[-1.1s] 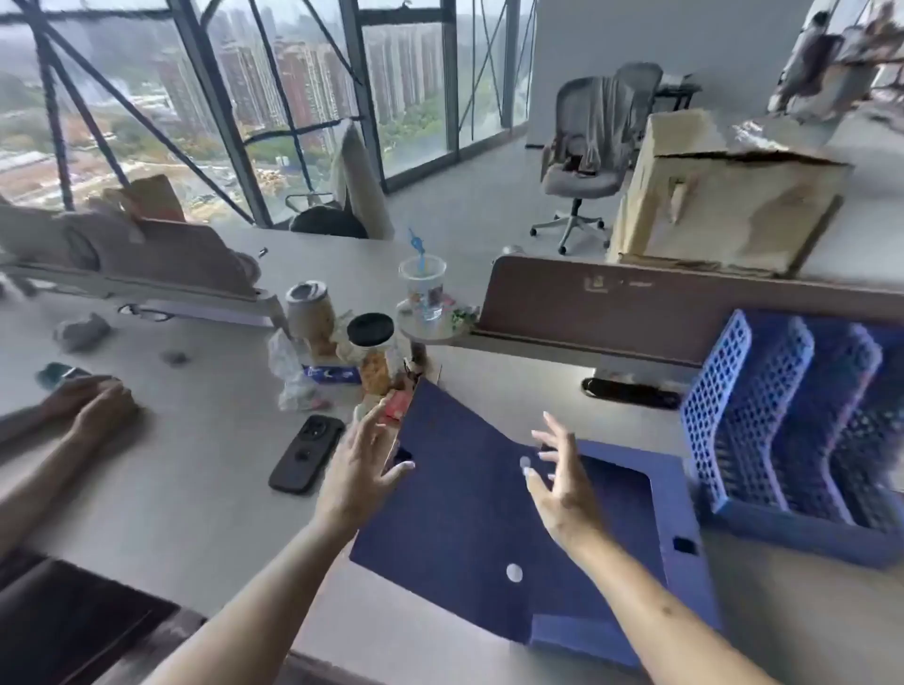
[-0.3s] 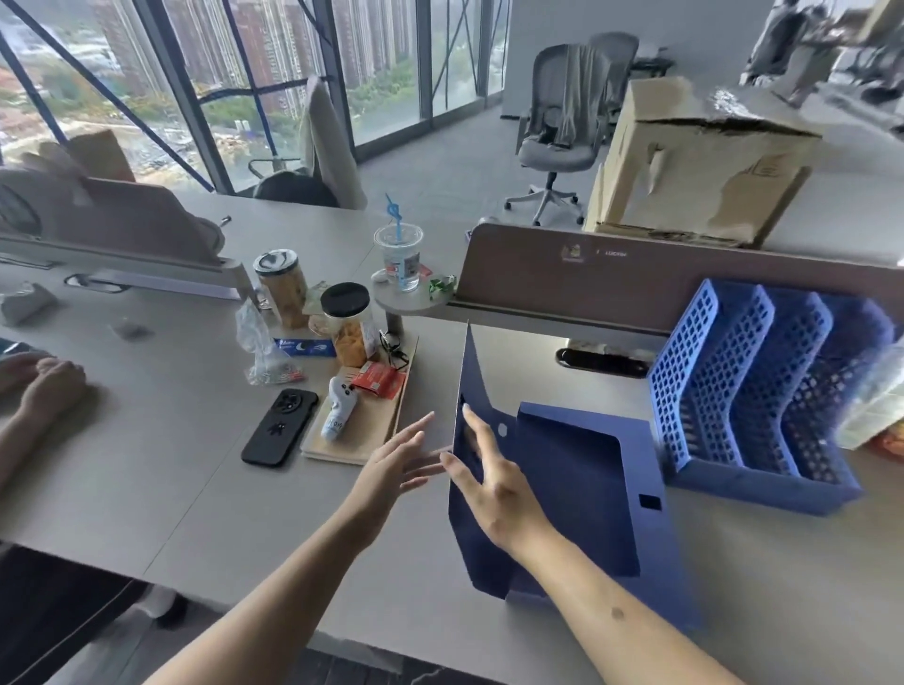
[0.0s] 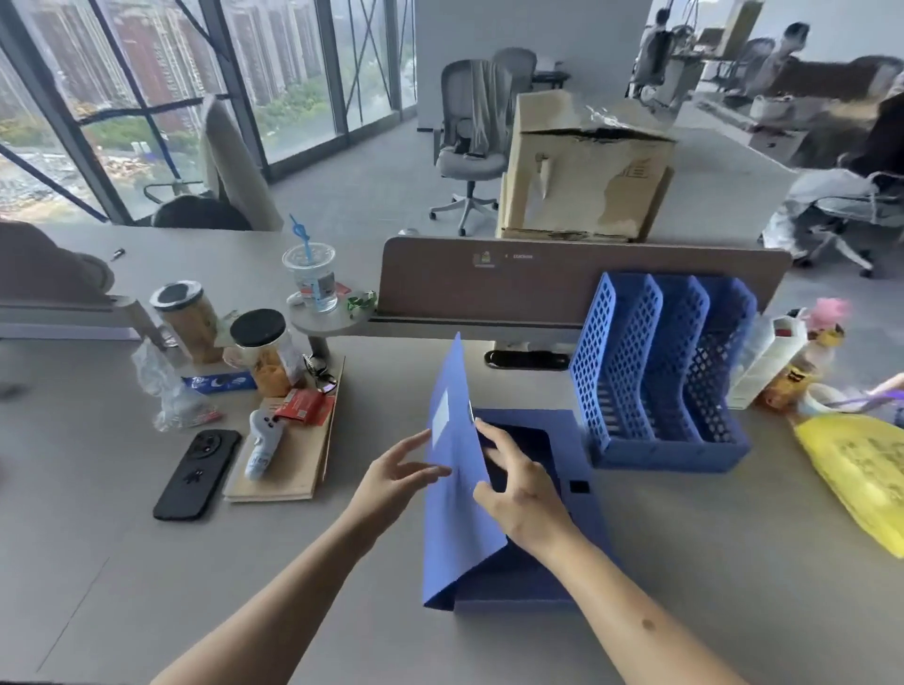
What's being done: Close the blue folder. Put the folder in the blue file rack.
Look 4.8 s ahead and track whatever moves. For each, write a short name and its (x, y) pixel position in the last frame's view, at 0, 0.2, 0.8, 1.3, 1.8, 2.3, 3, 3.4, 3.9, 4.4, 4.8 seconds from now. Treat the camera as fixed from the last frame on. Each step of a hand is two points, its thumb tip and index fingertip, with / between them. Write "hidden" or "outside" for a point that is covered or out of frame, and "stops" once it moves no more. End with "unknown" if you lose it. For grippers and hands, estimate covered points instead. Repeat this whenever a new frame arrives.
blue box folder: (494, 497) (507, 497) (536, 497) (534, 506) (535, 509) (529, 505) (562, 383) (675, 392) (716, 364) (690, 322) (675, 324)
left hand: (443, 473)/(437, 434) (461, 490)/(451, 448) (503, 506)/(460, 439) (510, 516)/(460, 452) (510, 517)/(462, 451) (506, 515)/(460, 444) (531, 418)/(473, 340) (641, 431)/(582, 338) (735, 287)/(668, 270) (716, 292)/(673, 236) (688, 339)/(668, 259)
right hand: (484, 485)/(477, 419) (542, 488)/(535, 423) (622, 531)/(615, 482) (607, 540)/(608, 496) (601, 527)/(608, 488) (593, 507)/(601, 485) (641, 350)/(644, 348) (721, 377)/(741, 355) (728, 364)/(788, 353) (684, 355)/(732, 344) (653, 384)/(692, 376)

